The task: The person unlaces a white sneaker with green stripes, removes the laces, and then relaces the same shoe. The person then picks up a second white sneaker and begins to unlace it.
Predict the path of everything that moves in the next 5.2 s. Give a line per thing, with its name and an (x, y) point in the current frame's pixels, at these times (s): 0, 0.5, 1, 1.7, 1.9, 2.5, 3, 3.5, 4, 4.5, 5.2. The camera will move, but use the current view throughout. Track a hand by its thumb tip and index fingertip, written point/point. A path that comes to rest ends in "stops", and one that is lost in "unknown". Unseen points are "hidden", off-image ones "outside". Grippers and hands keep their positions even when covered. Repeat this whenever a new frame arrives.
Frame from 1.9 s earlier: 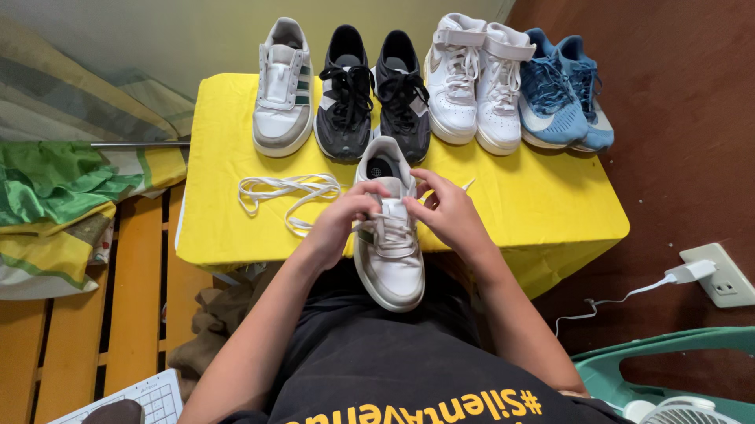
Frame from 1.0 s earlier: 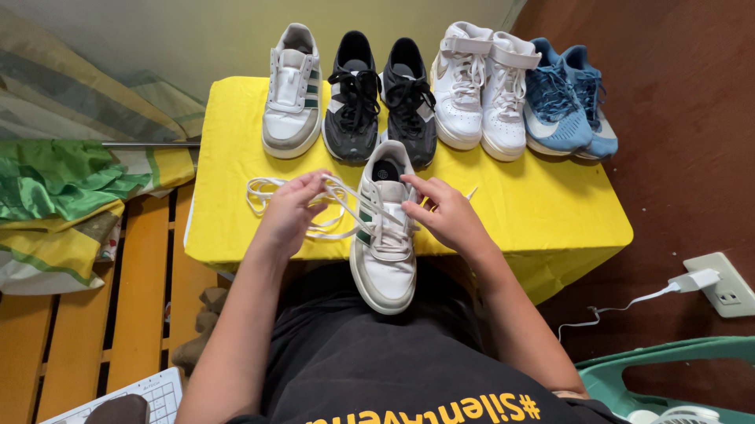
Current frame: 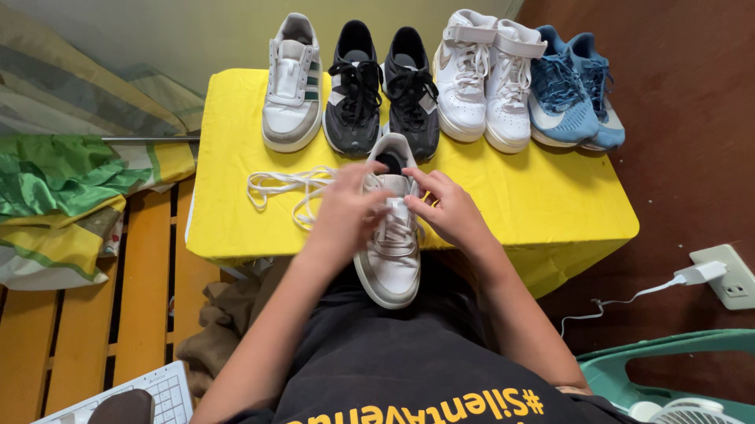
white shoelace: (389, 228) (358, 212) (384, 230) (387, 223) (384, 227) (386, 229) (389, 229) (400, 224) (412, 207) (399, 233) (425, 225)
left hand: (383, 215)/(386, 199) (310, 160)/(310, 160) (390, 195)/(379, 182) (381, 194)/(380, 180) (382, 194)/(381, 180) (383, 195)/(379, 178) (387, 195)/(383, 179) (386, 196)/(382, 180) (386, 196)/(382, 182) (387, 195)/(383, 181) (389, 202)/(386, 184)
right hand: (407, 202)/(406, 171) (406, 202)/(405, 173) (390, 235)/(394, 220) (403, 214)/(400, 200) (392, 224)/(394, 220) (394, 215)/(401, 214) (401, 222)/(400, 210) (451, 171)/(453, 161) (482, 144)/(487, 152) (398, 209)/(400, 205) (446, 144)/(466, 135)

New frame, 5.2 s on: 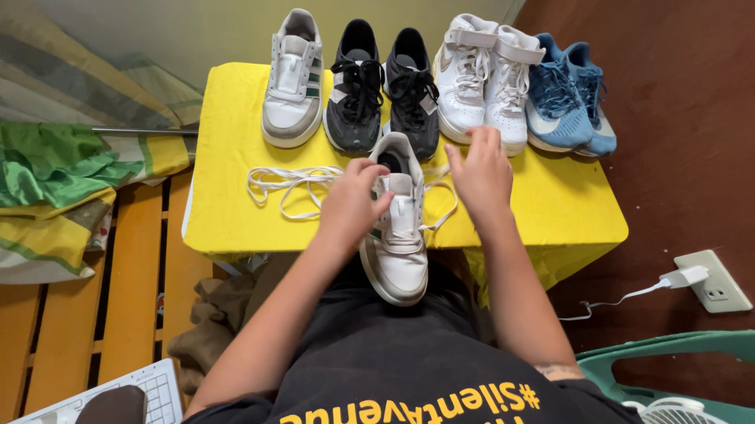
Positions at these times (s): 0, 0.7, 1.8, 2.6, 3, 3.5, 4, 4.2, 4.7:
white shoelace: (425, 221) (411, 229) (409, 229) (412, 232) (376, 209) (391, 218) stops
left hand: (391, 198)/(388, 180) (409, 226)/(407, 221) (405, 225)/(407, 206) (404, 225)/(409, 221) (319, 153)/(319, 147) (382, 193)/(377, 188) (388, 192)/(385, 174) (390, 190)/(381, 172) (382, 194)/(383, 172)
right hand: (448, 143)/(467, 135) (423, 187)/(422, 176) (421, 187)/(426, 175) (417, 188)/(422, 174) (419, 188)/(424, 175) (418, 187)/(423, 176) (402, 207)/(411, 190) (396, 232)/(398, 224) (408, 212)/(416, 207)

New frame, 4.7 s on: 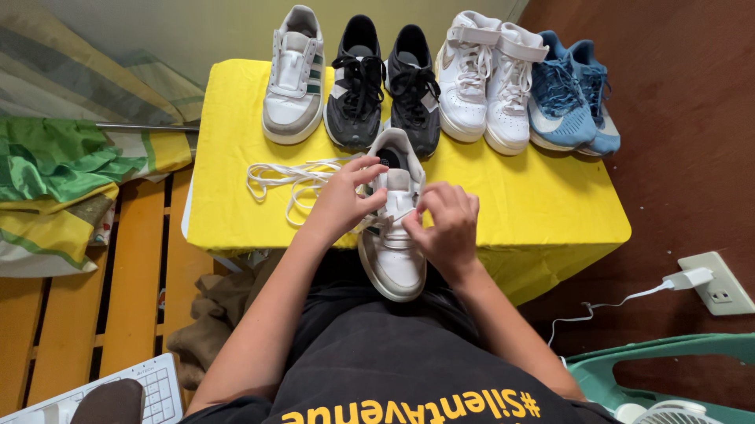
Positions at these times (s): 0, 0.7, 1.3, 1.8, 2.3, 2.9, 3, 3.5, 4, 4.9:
white shoelace: (392, 223) (381, 227) (380, 227) (379, 228) (406, 213) (404, 218) (410, 212) (386, 231) (410, 233) (423, 203)
left hand: (384, 194)/(385, 171) (386, 193)/(382, 167) (385, 195)/(384, 170) (387, 196)/(385, 170) (386, 197)/(386, 175) (378, 203)/(380, 169) (378, 203)/(379, 169) (376, 205)/(378, 170) (372, 197)/(377, 175) (409, 232)/(395, 223)
right hand: (410, 213)/(419, 207) (396, 231)/(396, 222) (403, 215)/(409, 212) (408, 226)/(403, 208) (472, 153)/(478, 150) (451, 161)/(458, 165) (472, 153)/(480, 155) (405, 213)/(411, 211) (429, 179)/(438, 178) (439, 177)/(450, 157)

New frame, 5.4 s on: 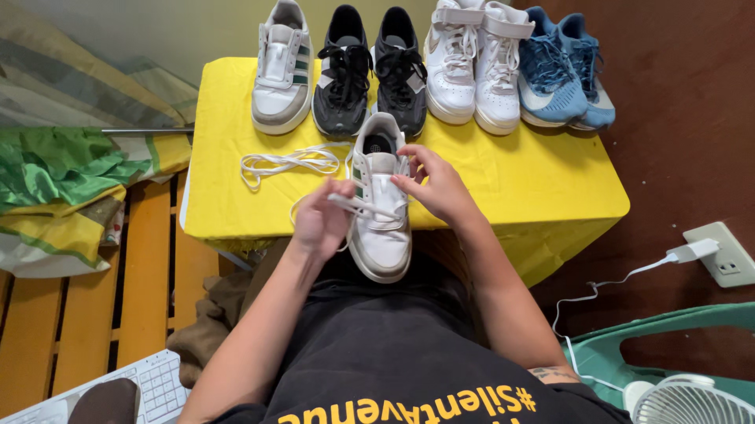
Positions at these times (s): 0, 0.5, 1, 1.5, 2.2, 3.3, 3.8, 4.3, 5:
white shoelace: (363, 208) (314, 212) (355, 215) (359, 217) (380, 215) (379, 218) (411, 205) (384, 215) (423, 168)
left hand: (359, 197)/(364, 201) (386, 226)/(395, 220) (346, 176)/(323, 155) (330, 167)/(335, 168) (381, 203)/(380, 199) (374, 194)/(369, 180) stops
right hand: (392, 182)/(400, 155) (391, 183)/(399, 154) (391, 185)/(399, 157) (393, 186)/(399, 157) (393, 188)/(400, 158) (390, 199)/(396, 197) (484, 108)/(479, 97) (390, 198)/(398, 191) (491, 108)/(490, 109)

